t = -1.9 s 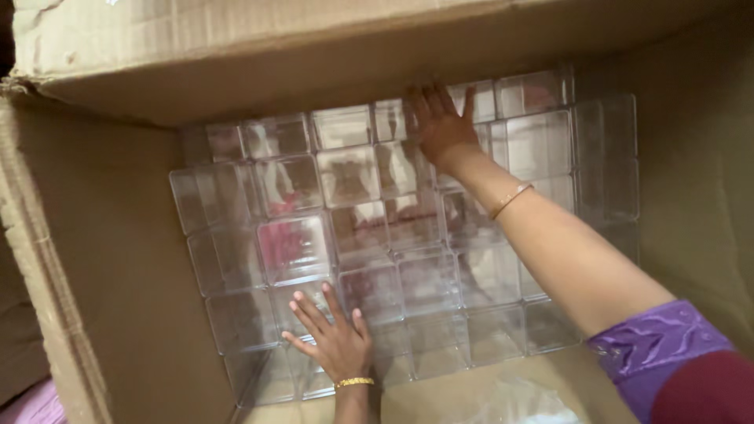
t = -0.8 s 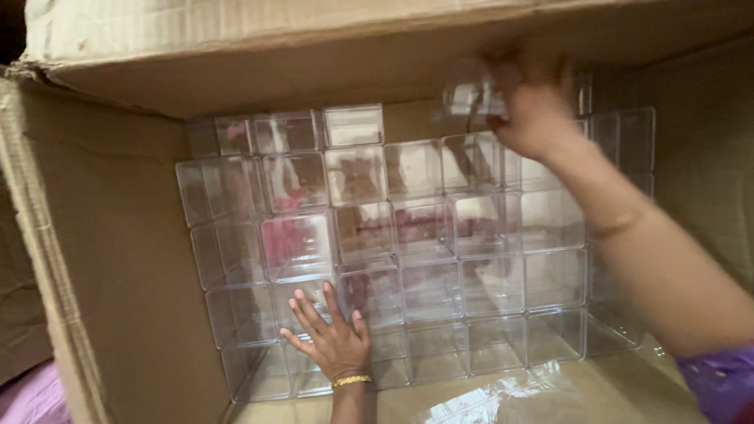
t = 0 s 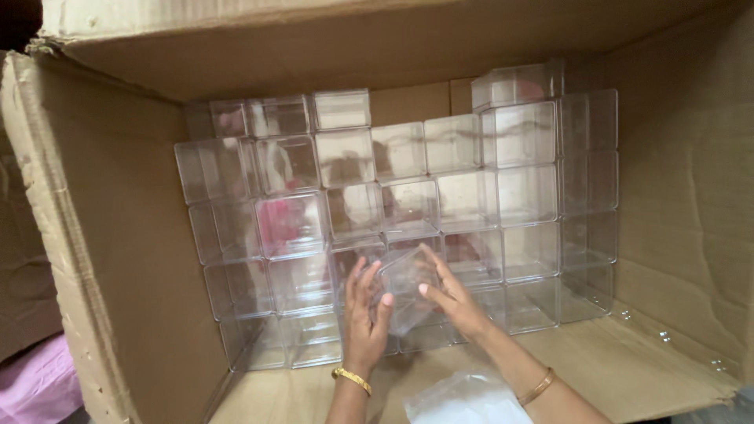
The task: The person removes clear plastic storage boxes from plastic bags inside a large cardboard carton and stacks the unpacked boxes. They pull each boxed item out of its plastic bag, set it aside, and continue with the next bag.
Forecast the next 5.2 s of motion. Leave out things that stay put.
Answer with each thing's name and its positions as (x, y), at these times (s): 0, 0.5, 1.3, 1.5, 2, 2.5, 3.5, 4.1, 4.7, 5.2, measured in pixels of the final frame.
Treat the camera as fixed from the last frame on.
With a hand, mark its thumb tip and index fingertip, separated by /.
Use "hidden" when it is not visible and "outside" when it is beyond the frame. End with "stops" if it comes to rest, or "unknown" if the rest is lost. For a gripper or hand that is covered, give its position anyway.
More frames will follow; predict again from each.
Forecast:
clear plastic box: (404, 289) (404, 297) (391, 302) (393, 292) (388, 295) (395, 301) (369, 228) (362, 224) stops
clear plastic box: (342, 111) (342, 111) (342, 111) (342, 111) (342, 111) (342, 111) (342, 111) (409, 93) (477, 148) (477, 148)
left hand: (390, 295)/(376, 264) (399, 303)/(379, 264) (360, 291)/(369, 258) (349, 288)/(374, 260) (350, 283)/(379, 262) (358, 285)/(382, 266) (333, 258)/(311, 232) stops
right hand: (422, 292)/(425, 250) (422, 297)/(434, 247) (421, 297)/(438, 233) (411, 328)/(406, 254) (403, 343)/(394, 237) (409, 359)/(393, 255) (352, 268)/(339, 208) (441, 110)/(433, 55) (508, 104)/(499, 82) (522, 104)/(509, 87)

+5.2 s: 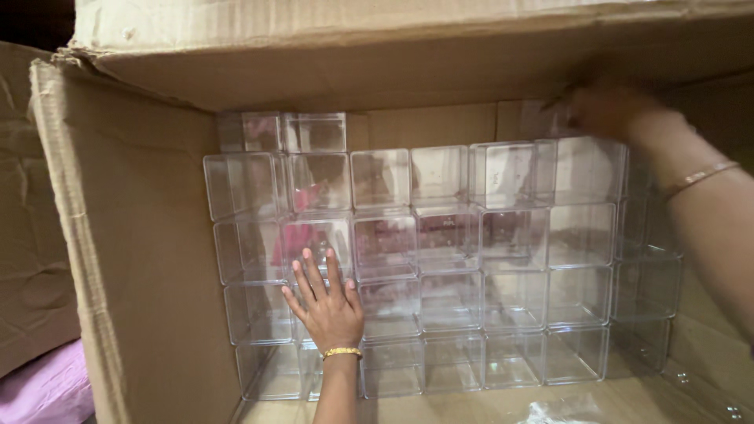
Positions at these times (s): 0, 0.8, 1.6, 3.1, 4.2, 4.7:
clear plastic box: (560, 118) (533, 129) hidden hidden hidden hidden
clear plastic box: (316, 133) (316, 133) (316, 133) (342, 159) hidden hidden
clear plastic box: (251, 132) (251, 132) (251, 132) (251, 132) (252, 136) (309, 155)
left hand: (348, 281)/(329, 250) (347, 280)/(327, 250) (349, 280)/(330, 248) (350, 280)/(331, 250) (286, 142)/(224, 111) (322, 177)/(258, 130)
right hand: (566, 129)/(551, 110) (520, 135)/(505, 120) (602, 100)/(697, 57) (336, 187)/(332, 142) (436, 261)/(446, 223) (440, 257)/(448, 218)

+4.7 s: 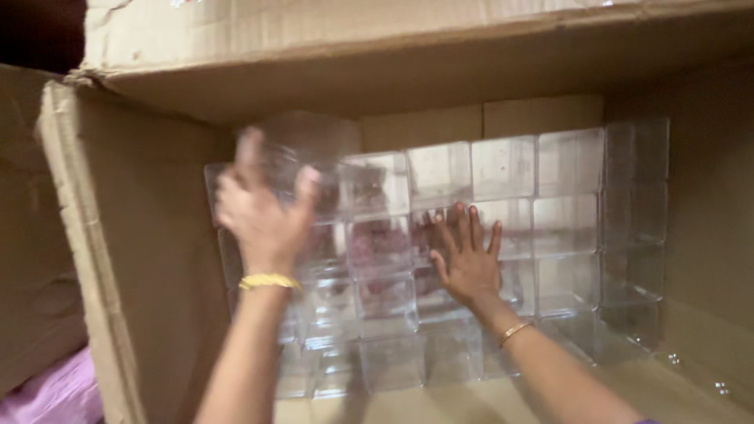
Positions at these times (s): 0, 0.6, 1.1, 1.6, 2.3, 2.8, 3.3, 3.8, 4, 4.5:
clear plastic box: (300, 159) (447, 252) stops
clear plastic box: hidden hidden hidden hidden (309, 178) (312, 175) (383, 269) (383, 306) (386, 306) (390, 313)
left hand: (316, 181)/(252, 139) (414, 284)/(423, 247) (317, 208)/(296, 148) (322, 205)/(320, 148) (321, 207)/(317, 159) (334, 184)/(314, 129) (378, 262)/(359, 215) (355, 313)/(351, 265) (338, 312)/(357, 273) (341, 313)/(381, 288)
right hand: (435, 254)/(441, 216) (457, 267)/(466, 224) (486, 284)/(523, 240) (493, 289)/(527, 248) (490, 289)/(520, 248) (507, 270)/(541, 231) (431, 267)/(423, 247) (413, 314)/(413, 283) (452, 296)/(435, 272) (419, 361)/(399, 282)

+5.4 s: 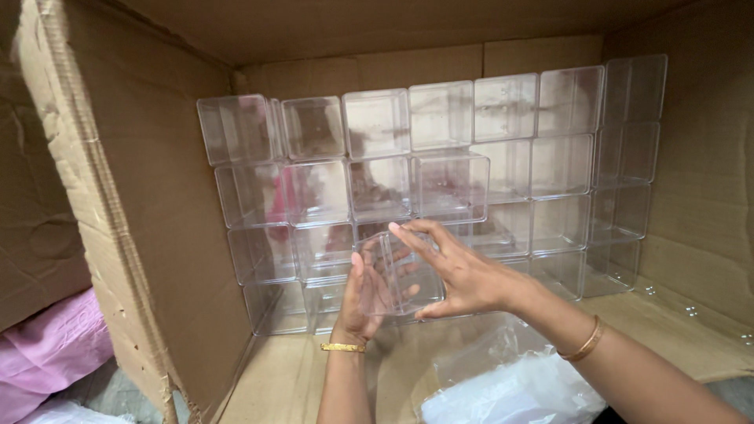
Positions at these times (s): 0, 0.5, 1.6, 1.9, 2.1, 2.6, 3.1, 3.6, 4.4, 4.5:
clear plastic box: (398, 273) (396, 275) (380, 179) (381, 186) stops
thin clear plastic bag: hidden hidden (493, 357) (493, 357) (504, 375) (457, 192) (417, 314) (414, 320) (413, 313) (420, 302)
left hand: (352, 254)/(383, 234) (354, 251)/(389, 236) (287, 261)/(311, 239) (296, 257)/(324, 240) (306, 258)/(334, 243) (366, 256)/(428, 282) (395, 267)/(415, 263) (377, 255)/(408, 260) (394, 262)/(400, 256) (397, 265)/(408, 267)
right hand: (423, 325)/(396, 228) (411, 324)/(393, 228) (355, 173)/(347, 140) (495, 342)/(486, 328) (510, 373)/(490, 348) (506, 175)/(511, 168) (414, 407)/(410, 387) (430, 279)/(431, 277) (446, 264)/(438, 264) (455, 253)/(443, 256)

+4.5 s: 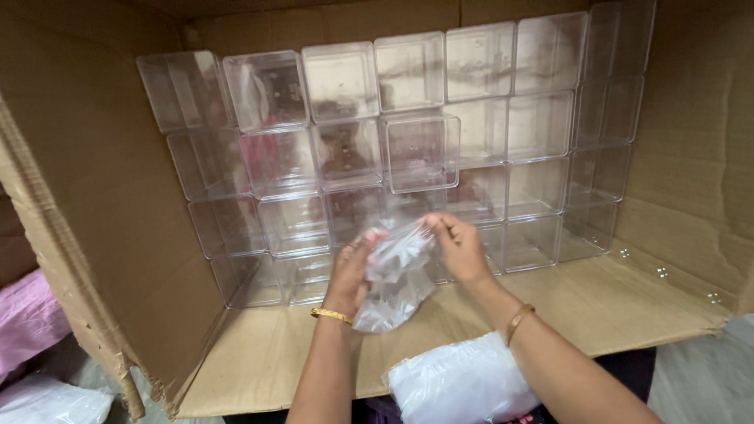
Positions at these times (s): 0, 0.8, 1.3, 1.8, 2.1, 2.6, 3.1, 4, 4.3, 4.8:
clear plastic box: (422, 153) (419, 153) (434, 209) (411, 288) (422, 277) (430, 276) stops
thin clear plastic bag: (395, 271) (411, 186) (435, 232) (399, 259) (415, 258) (435, 251) stops
thin clear plastic bag: hidden hidden hidden hidden hidden hidden (447, 375) (413, 86) (411, 242) (416, 269)
left hand: (372, 235)/(384, 236) (379, 143)/(381, 131) (395, 180)/(394, 172) (355, 164)/(357, 153) (321, 221)/(326, 212) (326, 219)/(334, 211) (330, 219)/(337, 212) (322, 228)/(392, 241) (328, 226)/(376, 230) (379, 244)/(384, 237)
right hand: (431, 221)/(420, 224) (467, 144)/(454, 122) (479, 171)/(474, 164) (419, 229)/(401, 241) (447, 246)/(439, 218) (469, 401)/(455, 374) (483, 393)/(480, 378) (464, 132)/(458, 133) (373, 374)/(362, 361) (385, 326)/(371, 300)

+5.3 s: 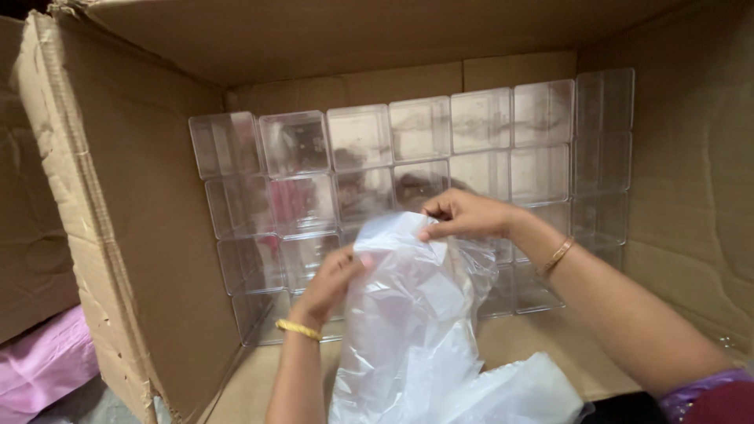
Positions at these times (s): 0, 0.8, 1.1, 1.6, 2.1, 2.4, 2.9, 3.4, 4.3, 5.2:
clear plastic box: (421, 128) (421, 128) (421, 128) (421, 128) (422, 135) (437, 152) (394, 170) (386, 315) (391, 325) (391, 325)
thin clear plastic bag: (406, 306) (412, 295) (419, 287) (432, 266) (438, 177) (439, 182) (436, 193) (385, 304) (391, 320) (391, 320)
thin translucent plastic bag: hidden hidden hidden hidden (306, 230) (361, 246) (336, 262) (312, 230) (360, 245) (347, 220)
left hand: (367, 264)/(378, 255) (379, 209)/(382, 200) (381, 200)/(377, 197) (374, 176)/(383, 185) (381, 127)/(389, 106) (391, 131)/(399, 129) (355, 148)/(352, 153) (336, 160)/(339, 159) (364, 158)/(359, 171) (325, 128)/(325, 110)
right hand: (421, 241)/(420, 241) (436, 215)/(436, 215) (436, 203)/(427, 203) (500, 157)/(487, 163) (467, 125)/(454, 103) (476, 132)/(472, 121) (419, 148)/(400, 158) (374, 304)/(367, 294) (402, 177)/(391, 172) (408, 117)/(394, 99)

